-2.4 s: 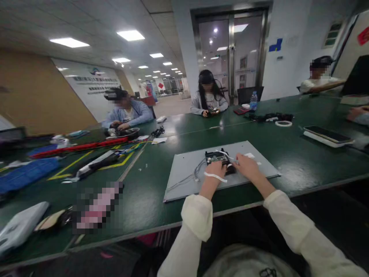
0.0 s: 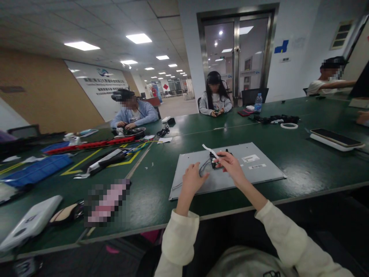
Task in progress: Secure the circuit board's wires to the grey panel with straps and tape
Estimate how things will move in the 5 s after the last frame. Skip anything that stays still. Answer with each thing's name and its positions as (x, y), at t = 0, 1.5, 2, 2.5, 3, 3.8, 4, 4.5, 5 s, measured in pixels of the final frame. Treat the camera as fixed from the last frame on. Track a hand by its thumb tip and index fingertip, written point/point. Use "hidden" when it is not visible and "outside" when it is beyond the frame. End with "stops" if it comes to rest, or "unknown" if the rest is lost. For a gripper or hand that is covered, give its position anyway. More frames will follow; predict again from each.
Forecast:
white tape strip: (210, 151) (202, 172) (201, 169) stops
left hand: (207, 174)/(200, 164) (197, 175)/(201, 164) (195, 176)/(201, 171) (196, 174)/(202, 171) (198, 174)/(201, 172) (197, 172)/(200, 170) stops
right hand: (219, 160)/(217, 156) (205, 177)/(202, 175) (204, 168)/(201, 168) (202, 165)/(198, 164) (204, 166)/(202, 167) (203, 165)/(203, 164) (201, 163)/(201, 163) (203, 172)/(201, 169) (204, 167)/(204, 166)

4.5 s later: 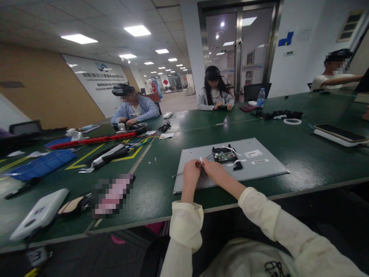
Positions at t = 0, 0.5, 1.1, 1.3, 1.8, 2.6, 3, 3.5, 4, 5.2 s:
left hand: (200, 166)/(202, 165) (199, 165)/(201, 164) (199, 165)/(200, 164) (199, 165)/(200, 159) (200, 164)/(202, 159) (198, 165)/(200, 159) (196, 160)/(196, 155) (197, 160)/(198, 159) (197, 159)/(198, 153) (200, 158)/(203, 157)
right hand: (206, 166)/(204, 164) (207, 161)/(207, 160) (206, 166)/(204, 164) (206, 167)/(203, 165) (203, 174)/(201, 167) (204, 174)/(200, 167) (204, 175)/(203, 174) (205, 175)/(203, 174) (205, 175)/(203, 174) (204, 175)/(200, 169)

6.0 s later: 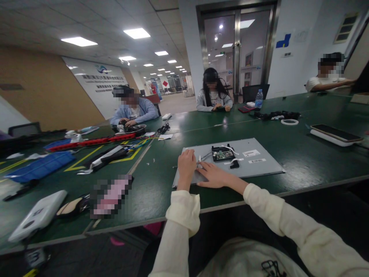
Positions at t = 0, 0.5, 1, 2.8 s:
grey panel: (228, 162) (236, 152) (236, 152) (286, 146)
circuit board with black frame and wires: (223, 153) (223, 153) (223, 153) (280, 138)
left hand: (193, 155)/(196, 152) (194, 156)/(197, 156) (197, 157)/(200, 157) (199, 159)/(203, 159)
right hand: (198, 185)/(196, 169) (208, 164)/(205, 152) (222, 163)/(217, 159) (260, 138)/(262, 134)

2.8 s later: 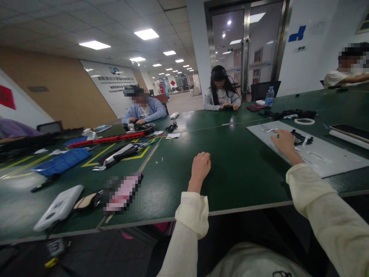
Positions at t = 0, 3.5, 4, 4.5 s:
right hand: (271, 137)/(274, 133) (298, 134)/(298, 133) (294, 131)/(295, 130) unknown

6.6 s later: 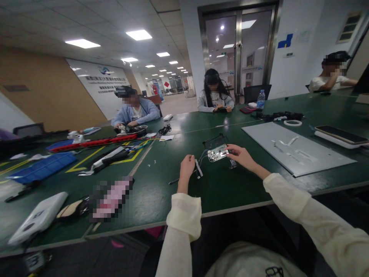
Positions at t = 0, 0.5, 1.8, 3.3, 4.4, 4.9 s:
white tape strip: (198, 168) (199, 166) (201, 147) (205, 168) stops
white tape strip: (277, 146) (277, 146) (277, 146) (273, 135) (209, 161) (209, 161)
left hand: (193, 156)/(195, 158) (197, 159)/(198, 159) (199, 147)/(201, 146) (209, 155)/(212, 155) (217, 158)/(218, 154) (220, 162)/(220, 157)
right hand: (228, 156)/(224, 151) (229, 155)/(226, 149) (204, 151)/(205, 155) (272, 134)/(271, 134) (243, 139)/(244, 132) (293, 130)/(288, 134)

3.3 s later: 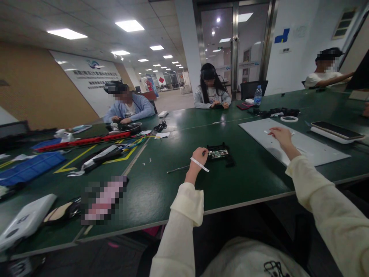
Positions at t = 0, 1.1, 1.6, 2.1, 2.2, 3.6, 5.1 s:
grey panel: (289, 142) (289, 142) (289, 142) (289, 142) (289, 142) (289, 141) (259, 147)
white tape strip: (270, 132) (206, 159) stops
white tape strip: (289, 137) (289, 137) (288, 135) (237, 133) (222, 133) (202, 151) (202, 151)
left hand: (206, 152)/(209, 153) (214, 156)/(215, 151) (217, 159)/(217, 154) (216, 159)/(217, 154) (216, 159)/(217, 154) (215, 160)/(215, 151) (216, 157)/(212, 151)
right hand: (269, 130)/(268, 130) (240, 136)/(241, 129) (289, 126)/(284, 130) unknown

